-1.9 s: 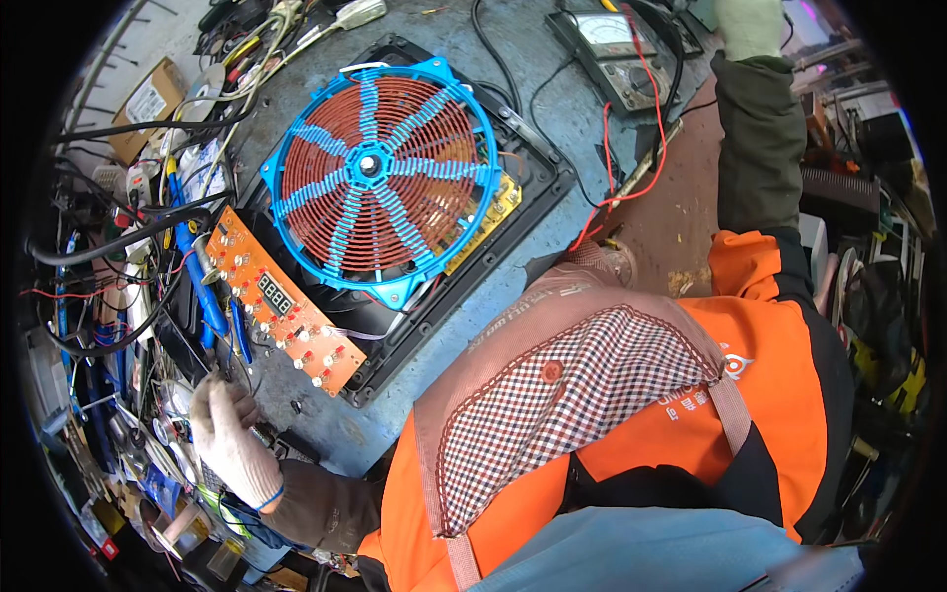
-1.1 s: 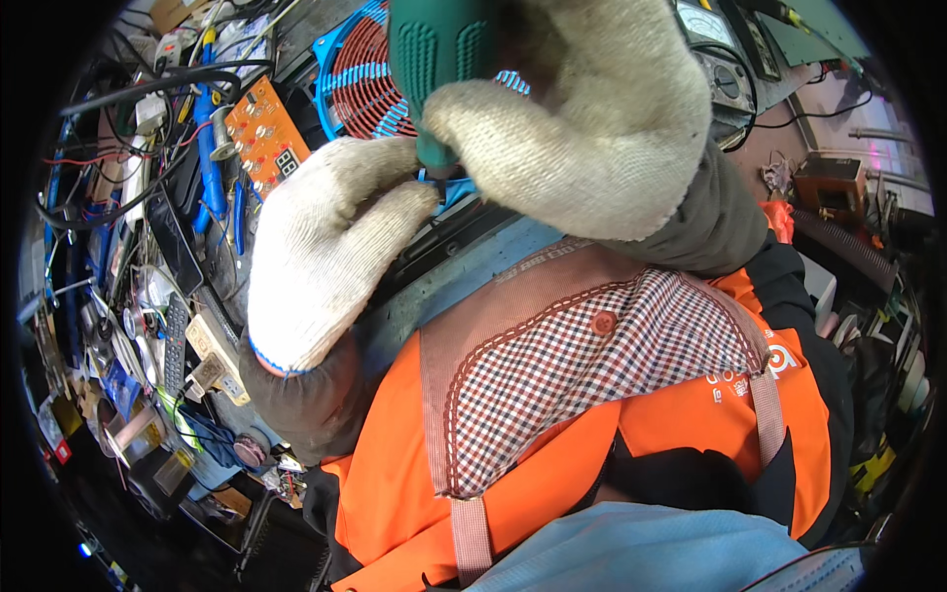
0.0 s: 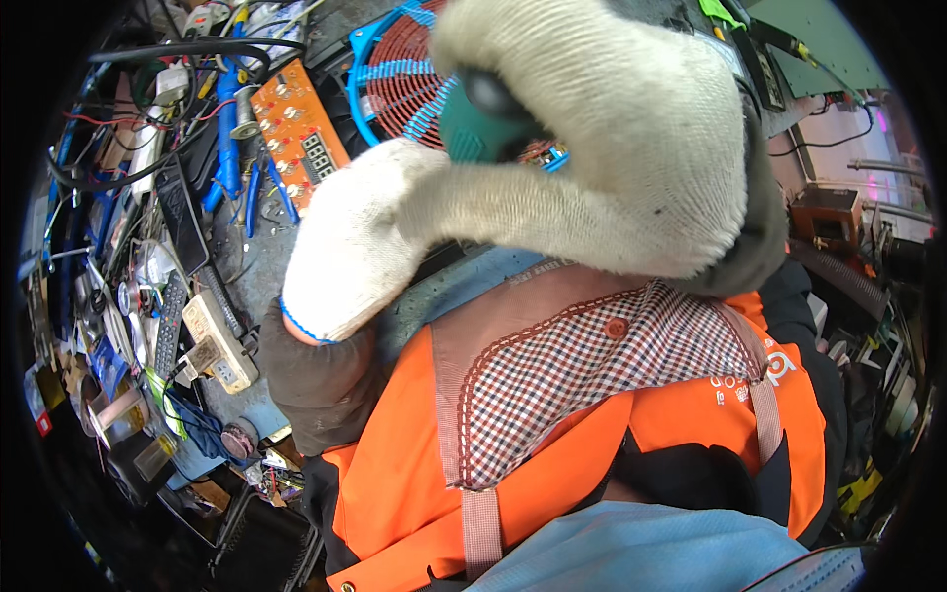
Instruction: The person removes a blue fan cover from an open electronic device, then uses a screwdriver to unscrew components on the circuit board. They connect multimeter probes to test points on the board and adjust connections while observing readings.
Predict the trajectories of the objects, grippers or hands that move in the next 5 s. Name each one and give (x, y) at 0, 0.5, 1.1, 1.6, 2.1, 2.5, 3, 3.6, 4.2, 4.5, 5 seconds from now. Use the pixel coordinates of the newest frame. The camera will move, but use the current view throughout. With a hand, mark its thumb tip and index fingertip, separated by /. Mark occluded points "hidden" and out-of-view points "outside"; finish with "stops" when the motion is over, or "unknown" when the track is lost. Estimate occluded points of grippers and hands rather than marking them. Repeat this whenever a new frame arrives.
green-handled screwdriver: (476, 126) (482, 137) (488, 148) (444, 159) (484, 147) (498, 164) outside outside outside stops
left hand: (450, 205)/(449, 174) (506, 186)/(476, 117) (527, 193)/(491, 133) (525, 193)/(491, 118) (468, 187)/(450, 158) (458, 197)/(462, 180) (260, 225)/(247, 234) (257, 222)/(251, 220) (162, 252)/(161, 246) (161, 262)/(159, 252) (182, 233)/(176, 226)
right hand: (437, 219)/(362, 124) (542, 169)/(438, 130) (508, 193)/(448, 106) (461, 209)/(354, 165) (545, 155)/(420, 123) (603, 175)/(547, 154) outside outside unknown

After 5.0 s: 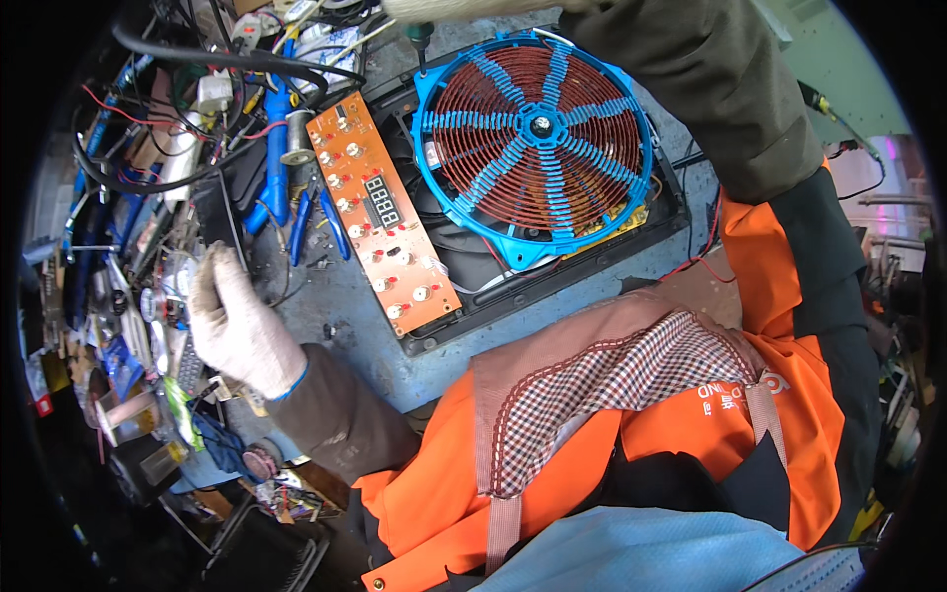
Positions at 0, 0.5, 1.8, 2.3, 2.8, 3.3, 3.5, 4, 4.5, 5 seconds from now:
green-handled screwdriver: (420, 33) (414, 25) outside (687, 52) (672, 49) (661, 46) (622, 29) (655, 24) (655, 30) (660, 20)
left hand: (221, 257)/(214, 248) (393, 74)/(371, 55) (409, 77)/(401, 75) (254, 216)/(250, 204) (289, 292)/(280, 281) (273, 276)/(265, 276) (233, 269)/(227, 262) (565, 61)/(544, 41) (601, 73)/(588, 63) (605, 72)/(586, 61)
right hand: outside outside outside (731, 31)/(748, 6) (709, 27)/(720, 8) (695, 18)/outside outside outside (680, 5)/outside (685, 10)/outside

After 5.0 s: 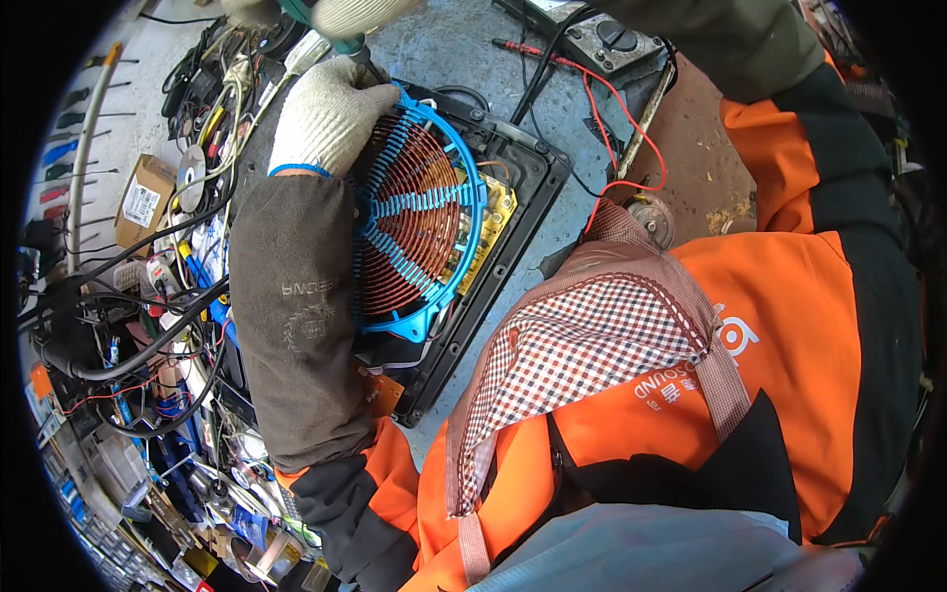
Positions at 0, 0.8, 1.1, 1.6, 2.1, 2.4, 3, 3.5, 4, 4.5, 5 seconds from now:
green-handled screwdriver: (340, 40) outside (544, 50) (494, 90) (482, 102) stops
blue-framed copper coil (fan cover): (404, 210) (404, 210) (404, 210) (404, 210) (404, 210) (343, 243) (351, 220) (348, 227) (346, 233) (357, 208) (334, 100)
left hand: (394, 89)/(378, 91) (394, 76)/(372, 75) (329, 87)/(317, 88) (317, 413)/(311, 406) (313, 334)/(285, 313) (311, 289)/(278, 271) (307, 294)/(266, 254) (312, 288)/(276, 262) (332, 281)/(293, 251) (312, 272)/(279, 241) (210, 137)/(201, 107)
right hand: (328, 20)/outside outside (575, 58)/(579, 29) (519, 109)/(506, 88) (503, 236)/(453, 205) (497, 231)/(454, 195) (522, 112)/(508, 50) (511, 161)/(503, 149) (476, 217)/(442, 217) (487, 204)/(454, 203) (501, 32)/outside

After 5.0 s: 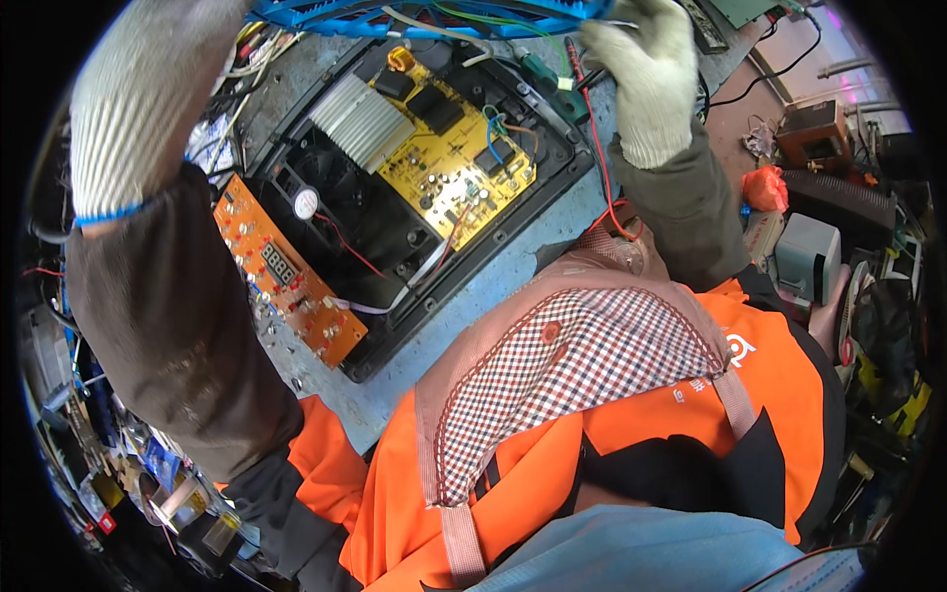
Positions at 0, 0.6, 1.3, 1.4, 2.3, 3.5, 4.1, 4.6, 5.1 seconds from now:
green-handled screwdriver: (550, 84) (550, 84) (550, 84) (550, 84) hidden (440, 31) (426, 39) (412, 46) (397, 40)
blue-framed copper coil (fan cover): (429, 12) outside (504, 17) (504, 17) (504, 17) hidden hidden hidden hidden
left hand: (270, 3)/outside (247, 24)/outside (224, 350)/(218, 335) (230, 351)/(223, 335) (243, 348)/(234, 330) (245, 354)/(237, 337) (246, 349)/(240, 333) (163, 351)/(137, 315) outside
right hand: (586, 29)/(596, 1) outside outside (588, 12)/outside outside (473, 5)/outside outside outside (405, 52)/(357, 3)

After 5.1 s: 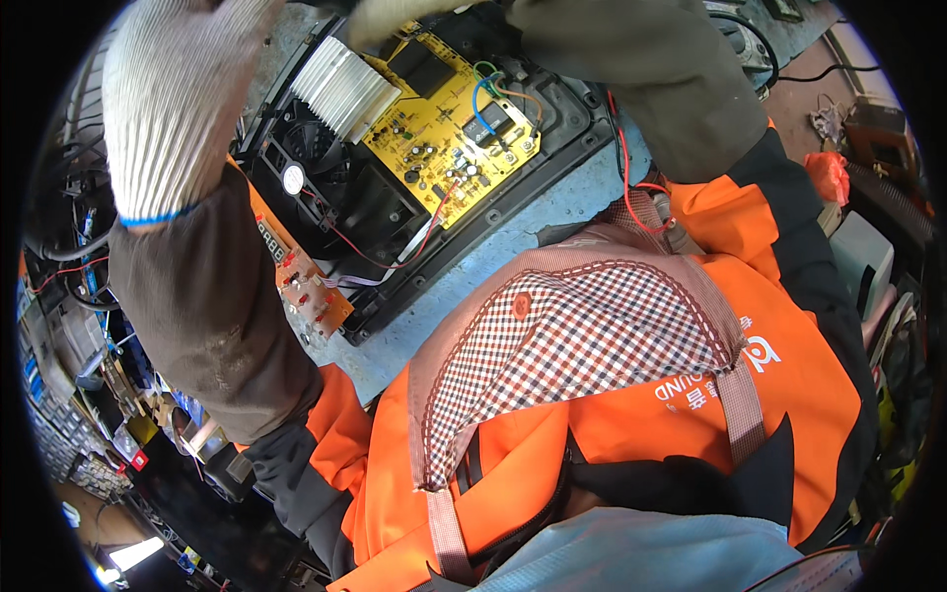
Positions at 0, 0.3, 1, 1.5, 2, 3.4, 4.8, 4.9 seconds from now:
green-handled screwdriver: (335, 21) (336, 16) (321, 15) (318, 10) (281, 54) (200, 46) hidden hidden
left hand: outside outside outside outside outside (163, 43)/(143, 44) (136, 397)/(111, 385) (133, 381)/(105, 369)
right hand: (353, 28)/outside (355, 40)/(324, 18) (374, 38)/(318, 24) (367, 29)/(315, 16) (363, 39)/(295, 32) (377, 16)/(360, 1) (170, 334)/(101, 323) (163, 334)/(83, 336)

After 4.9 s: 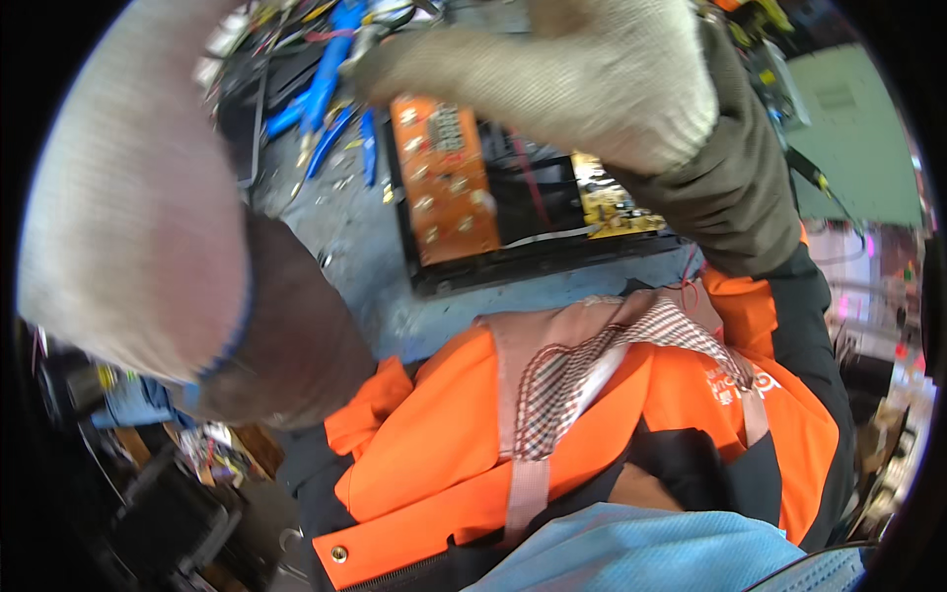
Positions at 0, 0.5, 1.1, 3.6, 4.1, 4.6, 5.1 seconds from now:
green-handled screwdriver: hidden (680, 28) (672, 37) (658, 31) (637, 36) (643, 36) hidden

